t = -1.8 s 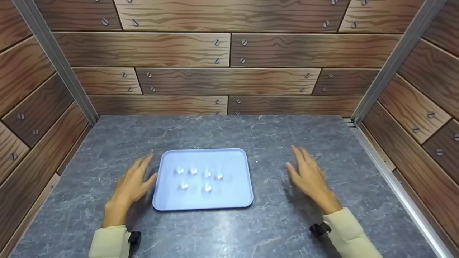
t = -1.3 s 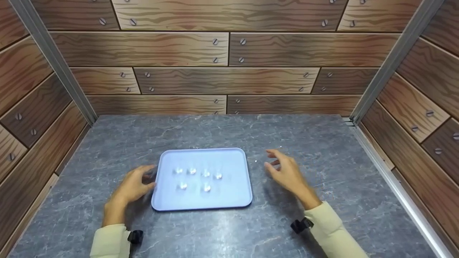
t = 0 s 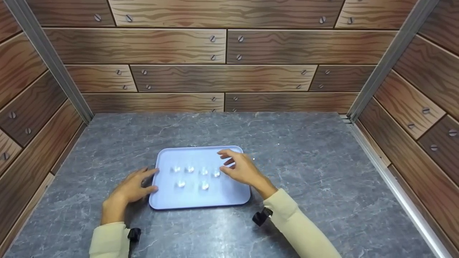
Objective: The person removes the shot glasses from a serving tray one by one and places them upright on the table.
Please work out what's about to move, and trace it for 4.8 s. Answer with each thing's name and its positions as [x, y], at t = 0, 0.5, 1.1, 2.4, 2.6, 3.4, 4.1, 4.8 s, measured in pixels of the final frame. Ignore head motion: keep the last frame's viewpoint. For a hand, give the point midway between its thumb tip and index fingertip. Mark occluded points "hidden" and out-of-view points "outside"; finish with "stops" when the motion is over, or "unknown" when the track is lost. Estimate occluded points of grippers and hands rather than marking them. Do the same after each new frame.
clear shot glass: [216, 171] [216, 171] [216, 171] [217, 168] [216, 169] [216, 168] [232, 160] [265, 157]
right hand: [226, 164] [222, 166] [222, 167] [220, 167] [220, 168] [221, 169] [236, 163] [269, 158]

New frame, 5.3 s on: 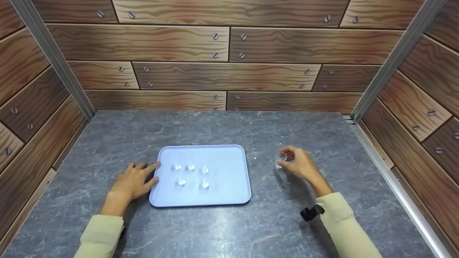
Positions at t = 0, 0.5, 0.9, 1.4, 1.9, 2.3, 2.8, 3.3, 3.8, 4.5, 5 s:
clear shot glass: [280, 161] [298, 161] [310, 160] [315, 158] stops
right hand: [284, 160] [302, 160] [313, 160] [319, 157] [319, 157] [324, 149] [316, 142] [293, 147] [270, 159] [245, 167] [229, 172]

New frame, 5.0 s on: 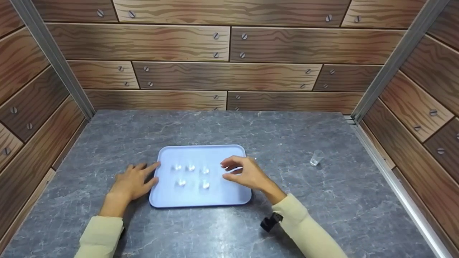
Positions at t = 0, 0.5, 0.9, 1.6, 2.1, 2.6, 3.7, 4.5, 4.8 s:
clear shot glass: [205, 183] [205, 183] [205, 183] [206, 180] [210, 177] [219, 172] [260, 155] [275, 148] [275, 148]
right hand: [229, 173] [219, 174] [213, 179] [211, 184] [214, 182] [223, 176] [263, 157] [279, 149] [280, 149]

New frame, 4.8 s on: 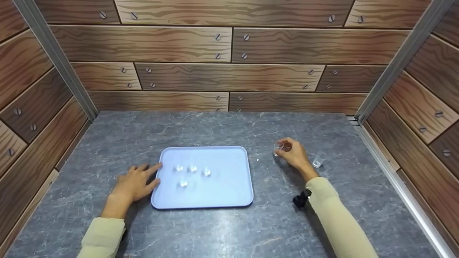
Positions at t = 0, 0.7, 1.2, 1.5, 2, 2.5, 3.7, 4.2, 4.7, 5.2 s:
clear shot glass: [207, 171] [207, 171] [207, 171] [207, 171] [207, 171] [207, 171] [207, 167] [210, 164] [223, 161] [249, 159]
right hand: [282, 150] [286, 145] [276, 137] [259, 146] [238, 156] [222, 165] [213, 169] [216, 168] [228, 164] [253, 162]

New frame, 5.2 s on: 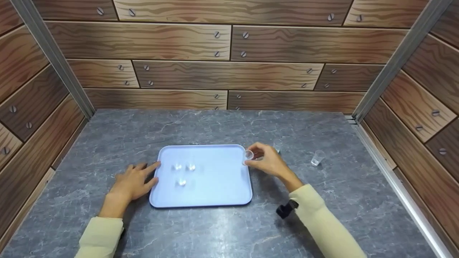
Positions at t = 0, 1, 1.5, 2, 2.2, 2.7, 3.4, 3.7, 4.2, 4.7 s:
clear shot glass: [248, 158] [281, 163] [291, 161] [293, 157] stops
right hand: [252, 160] [286, 164] [294, 161] [297, 158] [297, 158] [298, 158] [303, 149] [290, 148] [265, 159] [244, 163]

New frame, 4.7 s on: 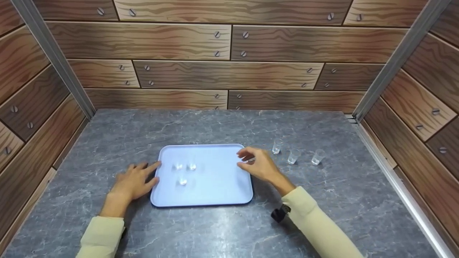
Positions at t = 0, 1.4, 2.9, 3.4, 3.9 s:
clear shot glass: [191, 164] [191, 164] [202, 161] [221, 160] [247, 160]
right hand: [244, 162] [204, 163] [208, 165] [225, 164] [251, 164]

